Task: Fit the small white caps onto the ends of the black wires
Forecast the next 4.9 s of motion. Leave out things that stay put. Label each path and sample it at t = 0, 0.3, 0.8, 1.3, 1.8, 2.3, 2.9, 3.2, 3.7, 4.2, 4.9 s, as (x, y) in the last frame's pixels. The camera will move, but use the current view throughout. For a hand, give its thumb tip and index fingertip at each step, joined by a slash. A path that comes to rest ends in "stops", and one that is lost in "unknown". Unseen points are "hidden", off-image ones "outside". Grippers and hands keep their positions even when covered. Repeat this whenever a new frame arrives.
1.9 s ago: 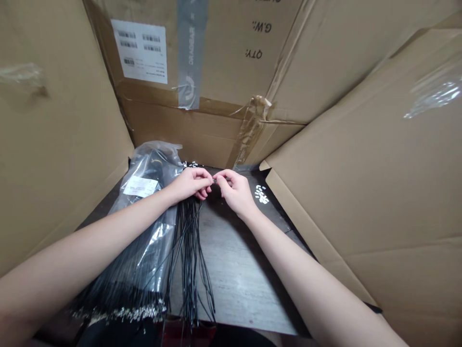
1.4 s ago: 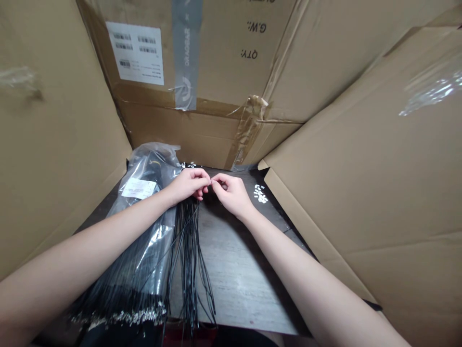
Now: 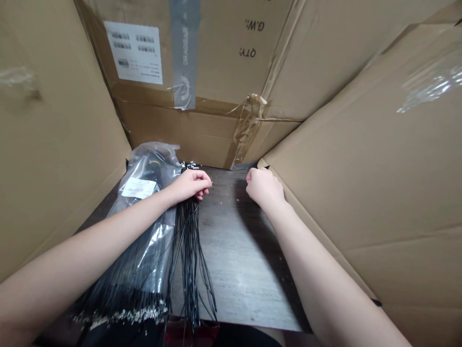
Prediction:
right hand: (253, 184)/(246, 181) (220, 177)/(220, 176) (213, 175)/(214, 176) (211, 177)/(212, 177) (210, 179)/(212, 178) (209, 180)/(211, 178) (209, 179)/(209, 177) (208, 180)/(210, 177) (209, 178)/(209, 177) (208, 180)/(208, 178) (209, 178)/(212, 178)

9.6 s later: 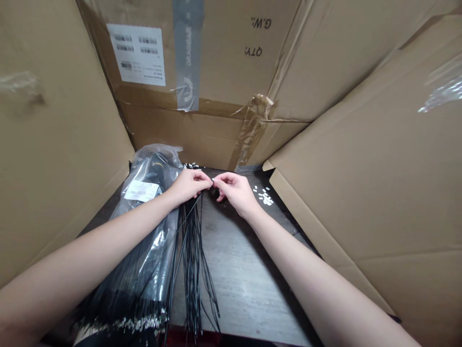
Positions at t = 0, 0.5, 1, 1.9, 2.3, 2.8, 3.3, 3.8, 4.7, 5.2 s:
thin black wire: (178, 231) (176, 231) (177, 231) (177, 233) (177, 233) (176, 232) (178, 231) (216, 239) (200, 238) hidden
small white cap: (213, 181) (213, 183) (213, 186) (211, 189) (212, 186) (212, 181) (214, 182) (223, 204) (200, 170) hidden
left hand: (211, 185)/(212, 187) (212, 185)/(211, 187) (212, 186)/(211, 189) (208, 190)/(209, 192) (209, 187)/(209, 189) (212, 184)/(210, 187) (213, 183)/(211, 186) (223, 200)/(218, 206) (198, 178)/(196, 170) (184, 146)/(185, 147)
right hand: (211, 179)/(214, 183) (213, 183)/(214, 185) (215, 190)/(214, 190) (214, 192)/(212, 194) (213, 188)/(212, 191) (212, 185)/(212, 186) (216, 176)/(220, 181) (221, 172)/(224, 175) (223, 173)/(217, 176) (233, 173)/(232, 176)

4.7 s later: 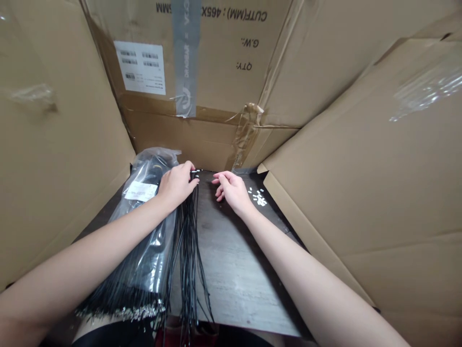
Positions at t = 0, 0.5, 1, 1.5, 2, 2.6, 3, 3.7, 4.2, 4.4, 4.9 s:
left hand: (195, 179)/(193, 171) (181, 150)/(182, 151) (78, 293)/(71, 293) (79, 297)/(76, 283) (88, 292)/(87, 277) (78, 306)/(80, 291) (76, 305)/(77, 291) (75, 312)/(78, 291) (48, 321)/(47, 323) (51, 330)/(49, 330) outside
right hand: (219, 174)/(214, 178) (229, 175)/(228, 178) (253, 188)/(246, 183) (247, 189)/(241, 183) (239, 189)/(229, 184) (235, 190)/(227, 185) (235, 189)/(227, 184) (235, 188)/(226, 187) (232, 189)/(224, 190) stops

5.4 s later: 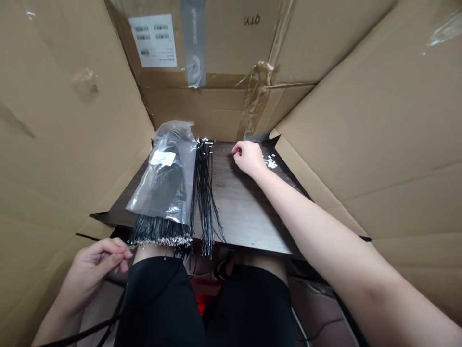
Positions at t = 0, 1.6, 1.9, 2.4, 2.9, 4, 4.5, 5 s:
thin black wire: (134, 236) (104, 300) (169, 207) (194, 194) stops
small white cap: hidden hidden hidden (229, 143) (223, 146) (219, 146) stops
left hand: (126, 253)/(123, 259) (125, 206)/(128, 204) (205, 153)/(201, 156) (230, 152)/(225, 151) (226, 150)/(223, 150) (221, 150)/(219, 149) stops
right hand: (240, 154)/(232, 155) (237, 153)/(229, 153) (235, 150)/(227, 150) (232, 145)/(225, 143) (225, 142)/(219, 145) (223, 145)/(216, 147) stops

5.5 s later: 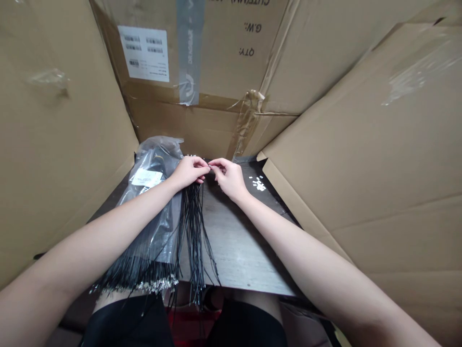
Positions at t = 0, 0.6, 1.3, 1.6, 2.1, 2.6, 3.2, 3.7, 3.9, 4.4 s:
small white cap: (209, 166) (210, 166) (209, 166) (210, 167) (209, 166) (209, 166) (211, 180) (217, 190) (213, 188) (210, 172)
right hand: (213, 166)/(208, 167) (210, 168)/(208, 167) (208, 169)/(208, 167) (208, 169)/(209, 166) (208, 167)/(209, 166) (209, 168)/(210, 167) (210, 168)/(209, 167) (211, 175)/(211, 179) (212, 187)/(216, 189) (212, 171)/(211, 175)

